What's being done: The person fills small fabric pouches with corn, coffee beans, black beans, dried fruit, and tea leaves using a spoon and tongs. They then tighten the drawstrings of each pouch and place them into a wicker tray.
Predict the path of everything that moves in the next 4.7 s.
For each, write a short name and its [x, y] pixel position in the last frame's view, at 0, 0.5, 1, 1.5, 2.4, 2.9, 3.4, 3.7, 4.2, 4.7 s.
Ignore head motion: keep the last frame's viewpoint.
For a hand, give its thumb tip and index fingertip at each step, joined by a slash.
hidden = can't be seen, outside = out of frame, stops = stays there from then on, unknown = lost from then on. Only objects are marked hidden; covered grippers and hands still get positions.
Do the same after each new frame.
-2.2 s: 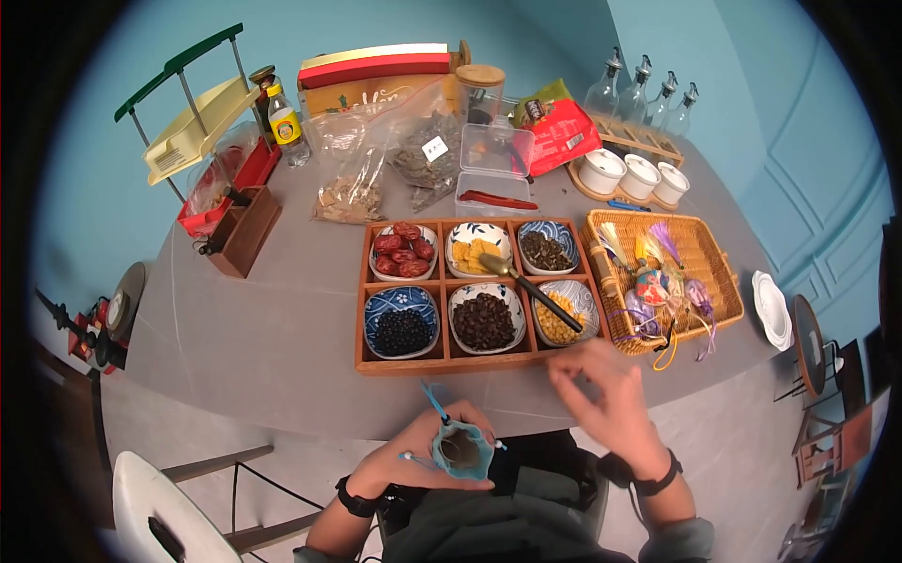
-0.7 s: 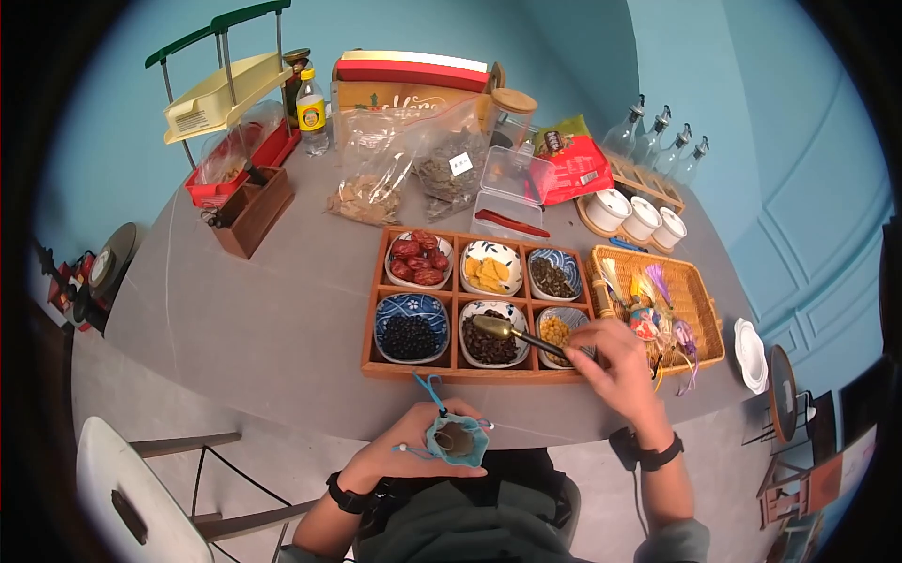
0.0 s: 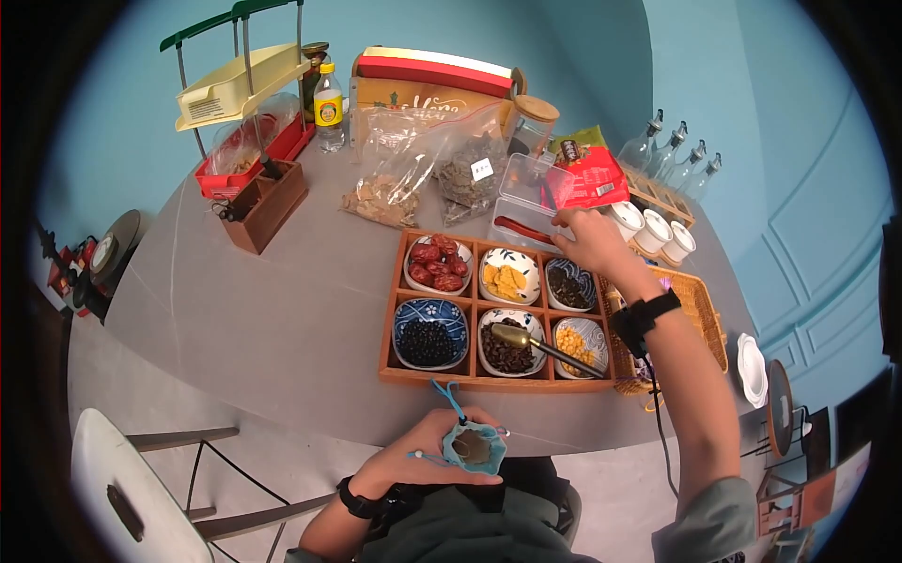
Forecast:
reddish wooden tongs: [528, 232] [522, 230] [545, 212] [565, 306] [544, 290] [543, 279] [549, 396] [531, 451] [513, 455] [596, 316]
right hand: [557, 236]/[561, 225] [529, 231]/[535, 221] [553, 226]/[561, 223] [571, 313]/[587, 312] [558, 305]/[556, 296] [563, 292]/[561, 289] [583, 403]/[583, 386] [582, 464]/[568, 448] [562, 474]/[570, 465] [598, 335]/[613, 325]

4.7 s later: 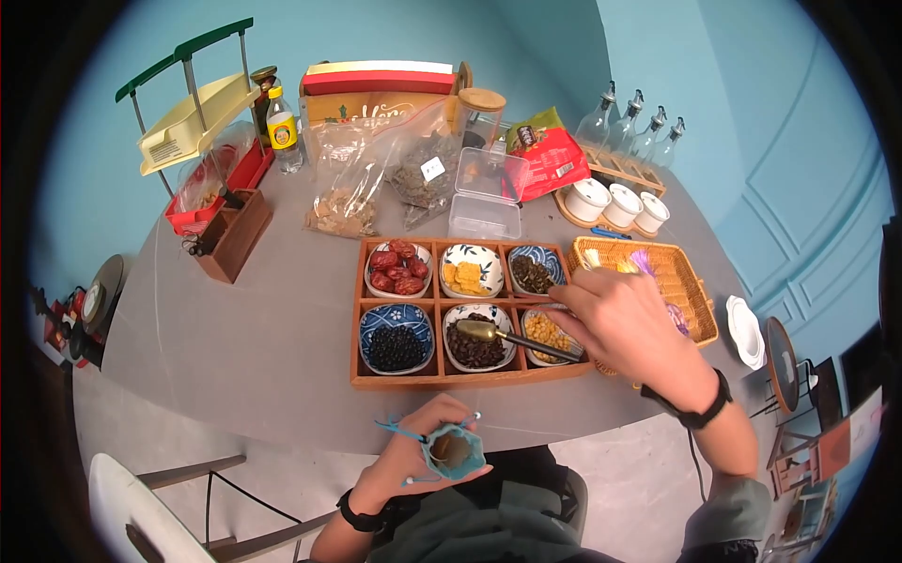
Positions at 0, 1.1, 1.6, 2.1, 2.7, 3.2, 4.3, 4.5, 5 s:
reddish wooden tongs: [551, 301] [500, 269] [522, 294] [512, 449] [501, 441] [506, 445] [509, 452] [549, 348] [502, 285]
right hand: [557, 320]/[571, 307] [515, 278]/[518, 271] [536, 310]/[549, 302] [564, 462]/[561, 448] [555, 465]/[573, 464] [559, 469]/[574, 465] [556, 463]/[561, 455] [572, 368]/[585, 355] [520, 285]/[527, 287]

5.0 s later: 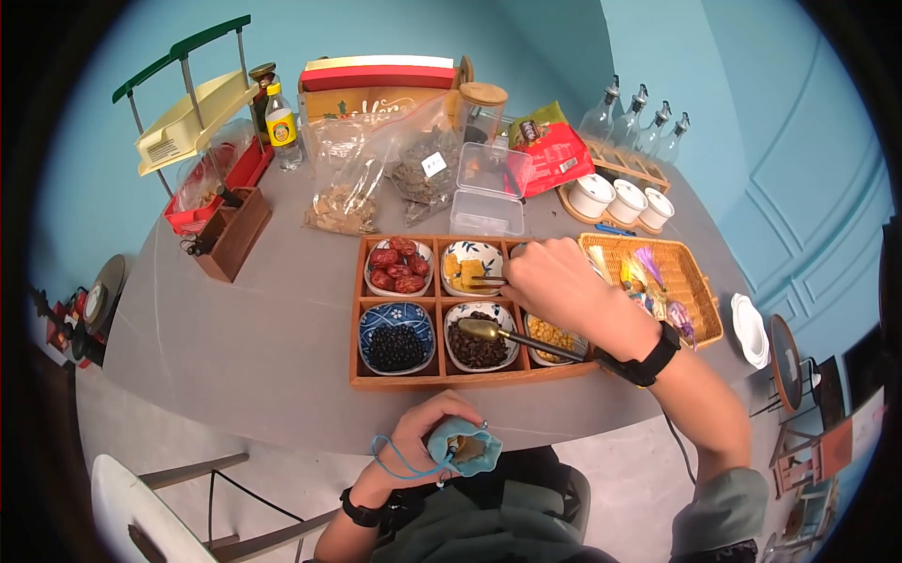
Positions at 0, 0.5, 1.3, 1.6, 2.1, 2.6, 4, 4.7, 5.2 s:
light blue drawstring pouch: [464, 448] [463, 447] [453, 444] [445, 441] [463, 448] stops
reddish wooden tongs: [505, 283] [503, 260] [525, 467] [512, 450] [496, 447] [496, 446] [505, 272] [503, 269] [509, 256]
right hand: [524, 283]/[530, 285] [528, 271]/[527, 274] [578, 469]/[568, 457] [578, 465]/[547, 443] [548, 472]/[558, 468] [548, 469]/[550, 460] [507, 274]/[526, 283] [507, 272]/[518, 269] [509, 262]/[519, 257]

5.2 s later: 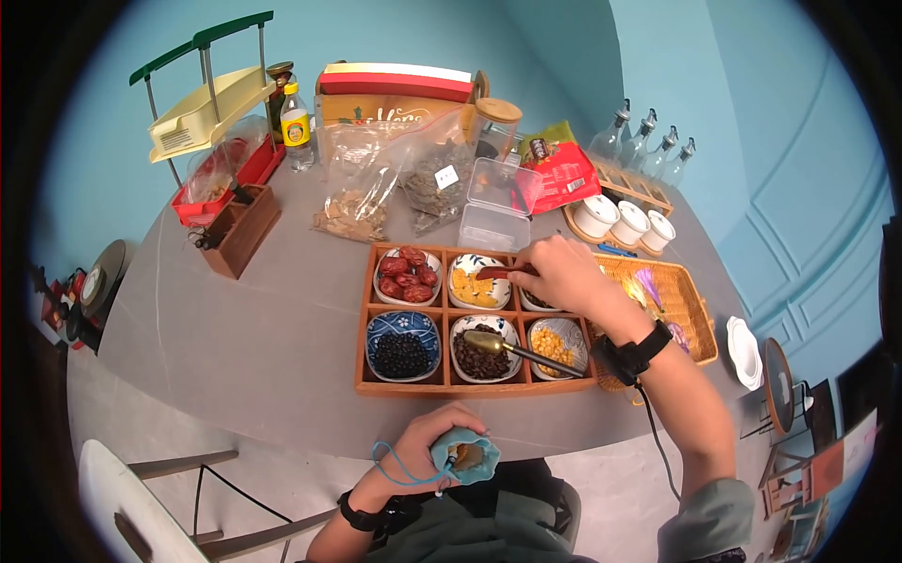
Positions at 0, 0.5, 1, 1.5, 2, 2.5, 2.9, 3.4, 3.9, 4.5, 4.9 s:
light blue drawstring pouch: [465, 456] [465, 456] [465, 456] [465, 456] [465, 458] [464, 457] [459, 456] [459, 452] [459, 450] [459, 451] [452, 433]
reddish wooden tongs: [516, 272] [507, 277] [521, 277] [511, 293] [520, 285] [503, 286] [520, 286] [507, 454] [503, 447] [514, 450] [542, 269]
left hand: [483, 479]/[483, 435] [481, 480]/[483, 435] [482, 481]/[484, 435] [480, 488]/[483, 432] [482, 481]/[484, 434] [483, 479]/[483, 435] [483, 477]/[481, 432] [488, 476]/[484, 433] [488, 476]/[484, 430] [482, 471]/[487, 423] [462, 436]/[478, 419]
right hand: [516, 278]/[526, 273] [514, 273]/[522, 271] [524, 275]/[539, 273] [514, 282]/[534, 291] [526, 284]/[535, 276] [510, 291]/[516, 284] [531, 297]/[536, 290] [557, 463]/[554, 453] [553, 462]/[552, 451] [545, 446]/[542, 426] [563, 279]/[557, 264]

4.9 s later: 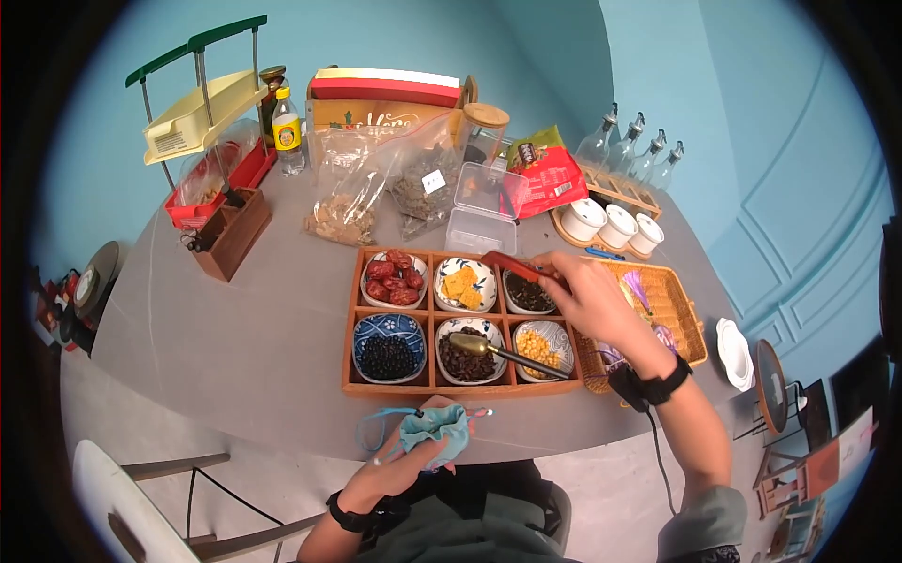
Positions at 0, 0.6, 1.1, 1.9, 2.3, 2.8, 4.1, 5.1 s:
light blue drawstring pouch: [437, 434] [457, 441] [467, 453] [467, 469] [458, 468] [499, 519] [728, 362] [650, 330]
reddish wooden tongs: [527, 272] [508, 243] [497, 238] stops
left hand: [447, 436]/[463, 420] [461, 450]/[458, 435] [468, 459]/[464, 445] [416, 450]/[417, 462] [378, 435]/[409, 451] [496, 513]/[480, 509] [663, 470]/[648, 488] [484, 463]/[474, 463]
right hand: [547, 282]/[541, 267] [523, 244]/[516, 233] [489, 470]/[492, 437] [529, 467]/[543, 488] [539, 462]/[551, 493] [495, 519]/[492, 478] [728, 357]/[742, 337] [509, 457]/[506, 446]

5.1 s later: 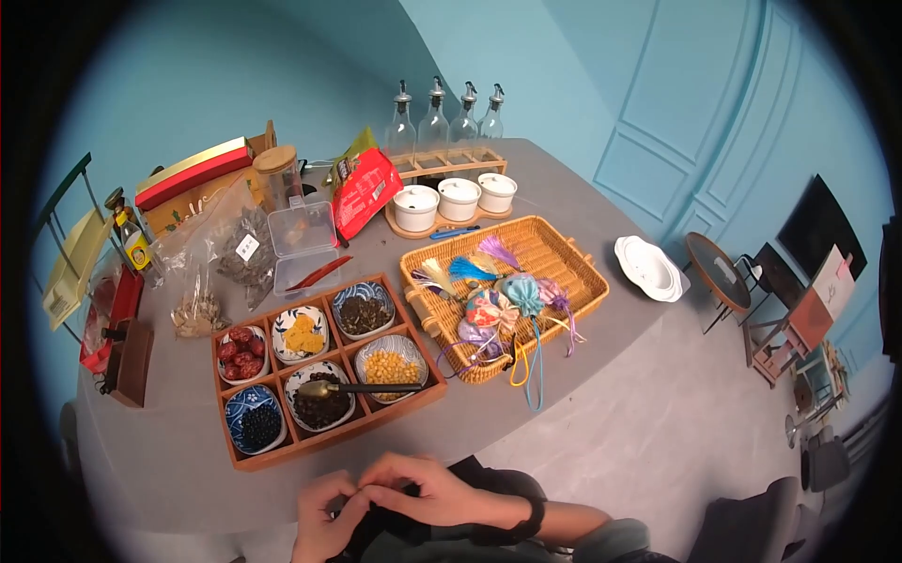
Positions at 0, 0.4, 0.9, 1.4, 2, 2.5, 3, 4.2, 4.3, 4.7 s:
multicolored pouch with beige top: [486, 310] [486, 310] [486, 310] [486, 310] [486, 310] [482, 308] [460, 352] [360, 508] [362, 509] [350, 504]
left hand: [369, 499]/[361, 501] [345, 475]/[340, 481] [343, 478]/[339, 482] [343, 480]/[340, 484] [396, 476]/[388, 476] [383, 477]/[379, 478] [377, 484]/[377, 471] [347, 522]/[336, 515] [346, 521]/[334, 517] [332, 522]/[318, 520]
right hand: [369, 492]/[365, 482] [354, 492]/[356, 488] [350, 494]/[376, 494] [351, 498]/[364, 494] [429, 457]/[428, 451] [501, 323]/[508, 310] [499, 379]/[504, 368] [378, 516]/[375, 505] [379, 514]/[377, 505] [387, 523]/[392, 511]

